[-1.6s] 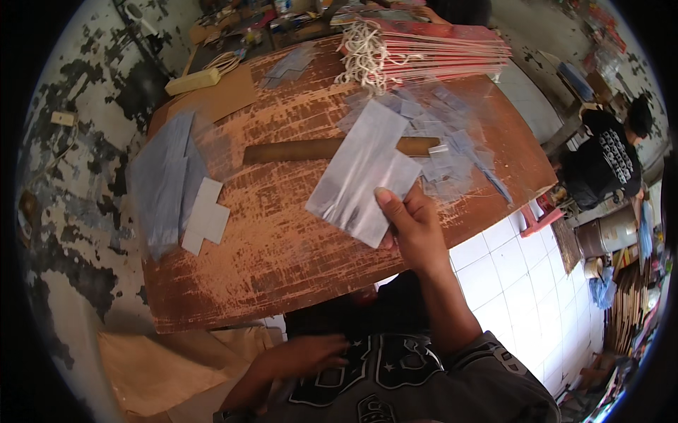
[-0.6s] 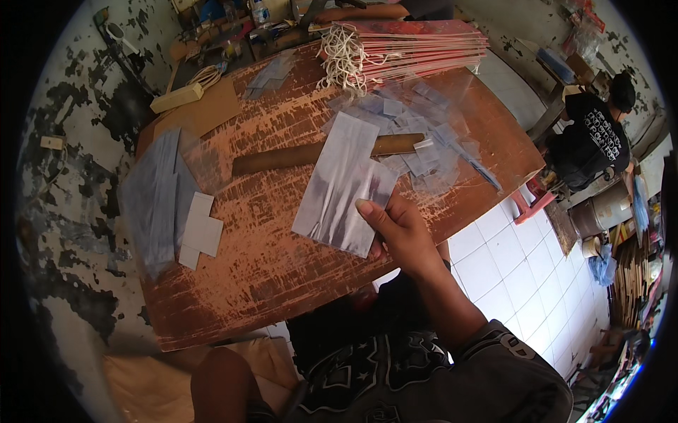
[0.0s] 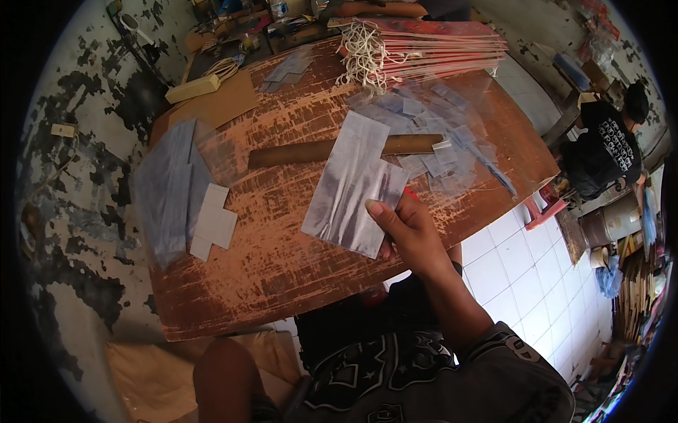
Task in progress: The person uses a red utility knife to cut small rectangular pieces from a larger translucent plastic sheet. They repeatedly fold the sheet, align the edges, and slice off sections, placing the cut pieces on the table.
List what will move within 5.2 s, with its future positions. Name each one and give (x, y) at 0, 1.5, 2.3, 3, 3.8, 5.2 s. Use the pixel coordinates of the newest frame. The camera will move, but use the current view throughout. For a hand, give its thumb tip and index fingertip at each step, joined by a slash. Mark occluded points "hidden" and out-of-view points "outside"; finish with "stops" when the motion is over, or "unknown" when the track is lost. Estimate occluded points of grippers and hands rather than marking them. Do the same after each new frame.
notched translucent plastic sheet stack: (353, 187) (345, 194) (338, 210) (313, 219) (315, 215) (323, 222)
red utility knife: (410, 194) (410, 194) (410, 194) (410, 194) (410, 194) (317, 242)
right hand: (373, 204)/(367, 213) (365, 210)/(361, 223) (361, 228)/(357, 244) (326, 231)/(329, 242) (371, 215)/(365, 206) (375, 251)/(338, 237)

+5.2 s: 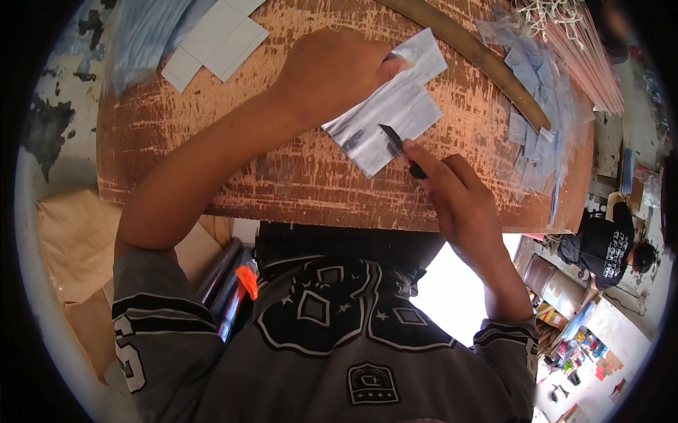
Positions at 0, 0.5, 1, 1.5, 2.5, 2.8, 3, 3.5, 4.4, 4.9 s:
red utility knife: (409, 157) (406, 156) (406, 155) (407, 155) (464, 102) (457, 99) (461, 100) (463, 100) (403, 163) (403, 161)
right hand: (432, 188)/(408, 148) (432, 189)/(405, 147) (434, 190)/(405, 146) (441, 196)/(405, 146) (443, 118)/(445, 111) (437, 115)/(442, 105) (437, 114)/(443, 104) (437, 113)/(441, 103) (422, 196)/(402, 150) (421, 192)/(402, 147)

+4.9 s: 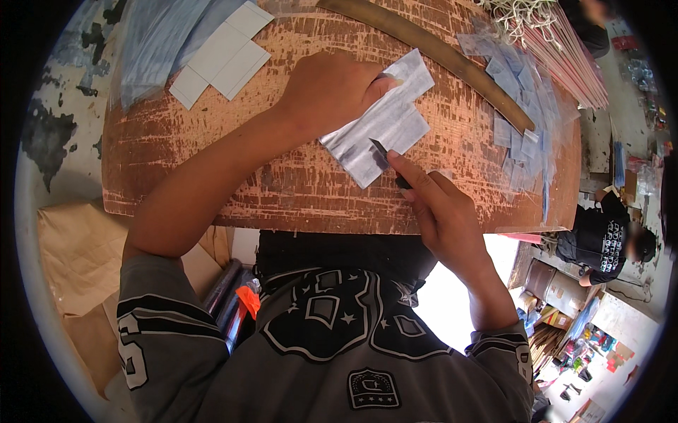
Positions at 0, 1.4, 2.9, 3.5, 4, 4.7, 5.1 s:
red utility knife: (396, 169) (410, 185) (398, 167) (397, 167) (405, 179) (412, 186) (418, 193)
right hand: (415, 198)/(395, 156) (432, 214)/(410, 174) (415, 196)/(395, 155) (420, 201)/(395, 155) (434, 210)/(403, 165) (441, 218)/(412, 174) (443, 220)/(417, 183)

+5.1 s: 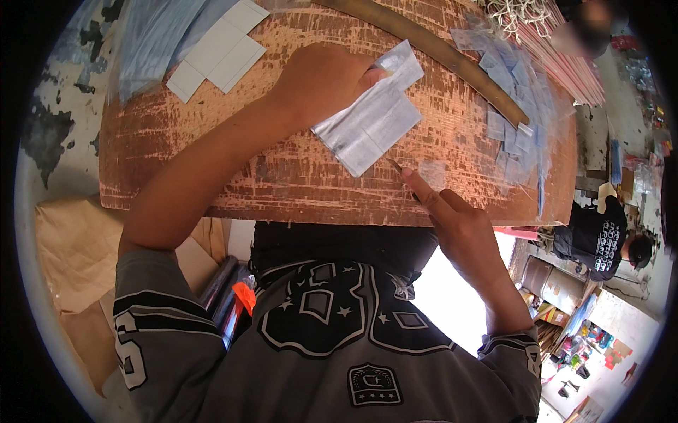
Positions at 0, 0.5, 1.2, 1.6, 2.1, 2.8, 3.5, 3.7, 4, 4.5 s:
notched translucent plastic sheet stack: (370, 112) (368, 109) (388, 95) (384, 102) (353, 152) (359, 184) (343, 172) (343, 168) (335, 131) (338, 134)
red utility knife: (411, 184) (476, 149) (480, 125) (485, 135) stops
left hand: (383, 77)/(360, 73) (375, 77)/(352, 78) (390, 59)/(369, 63) (363, 66)/(358, 59) (329, 171)/(320, 136) (371, 195)/(370, 170) (365, 184)/(379, 165) (359, 175)/(360, 168) (326, 108)/(326, 96) (306, 102)/(328, 91)
right hand: (437, 211)/(410, 174) (476, 164)/(490, 131) (473, 134)/(498, 118) (401, 151)/(394, 115) (385, 172)/(380, 160) (373, 182)/(370, 158) (363, 179)/(372, 167) (363, 178)/(374, 164) (384, 166)/(381, 154) (390, 170)/(383, 163)

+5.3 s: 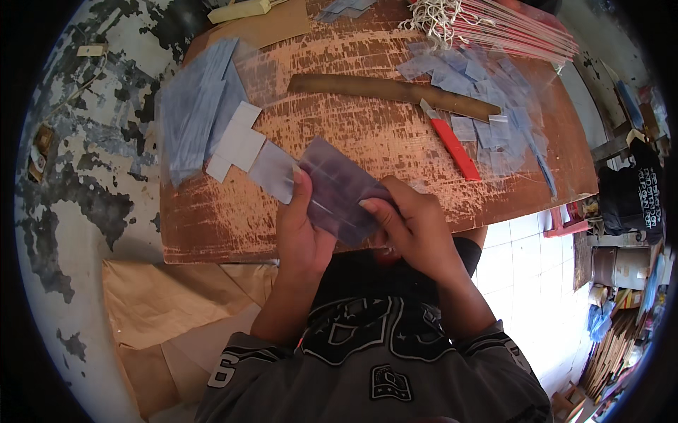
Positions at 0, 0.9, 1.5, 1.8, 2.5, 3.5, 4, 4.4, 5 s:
notched translucent plastic sheet stack: (326, 188) (330, 201) (331, 201) (340, 197) (332, 185) (327, 173) (329, 161) (339, 164) (338, 166)
red utility knife: (451, 143) (451, 143) (451, 143) (451, 143) (451, 143) (451, 143) (451, 143) (446, 130) (424, 157)
left hand: (291, 173)/(316, 159) (265, 170)/(285, 139) (282, 159)/(291, 163) (307, 156)/(309, 155) (302, 135)/(295, 154) (296, 126)/(291, 146) (305, 121)/(298, 134) (313, 124)/(307, 136) (315, 124)/(307, 136)
right hand: (367, 207)/(372, 202) (374, 214)/(370, 214) (378, 214)/(376, 211) (375, 207)/(375, 205) (371, 202)/(370, 206) (359, 179)/(359, 185) (376, 168)/(374, 171) (448, 137)/(454, 124) (424, 176)/(421, 150)

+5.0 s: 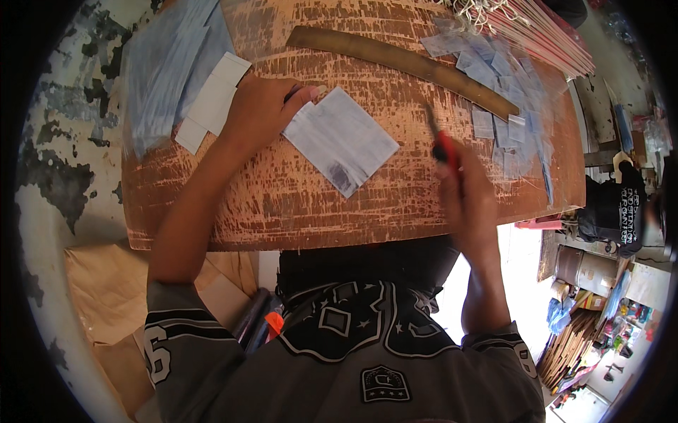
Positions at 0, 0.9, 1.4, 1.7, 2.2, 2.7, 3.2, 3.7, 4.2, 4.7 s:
red utility knife: (445, 148) (387, 172) (390, 171) (417, 166) (437, 166) (442, 160) (436, 160) (432, 164) (394, 166) (388, 172)
left hand: (318, 88)/(303, 101) (320, 88)/(294, 107) (319, 89)/(293, 108) (320, 89)/(295, 107) (319, 87)/(303, 99) (320, 86)/(303, 99) (315, 88)/(288, 107) (313, 87)/(295, 97) (320, 87)/(296, 104) (317, 87)/(296, 104)
right hand: (443, 170)/(444, 140) (408, 202)/(382, 161) (410, 198)/(389, 159) (422, 187)/(419, 146) (433, 184)/(441, 148) (437, 175)/(448, 145) (432, 178)/(445, 149) (427, 183)/(442, 146) (412, 197)/(395, 159) (410, 199)/(386, 163)

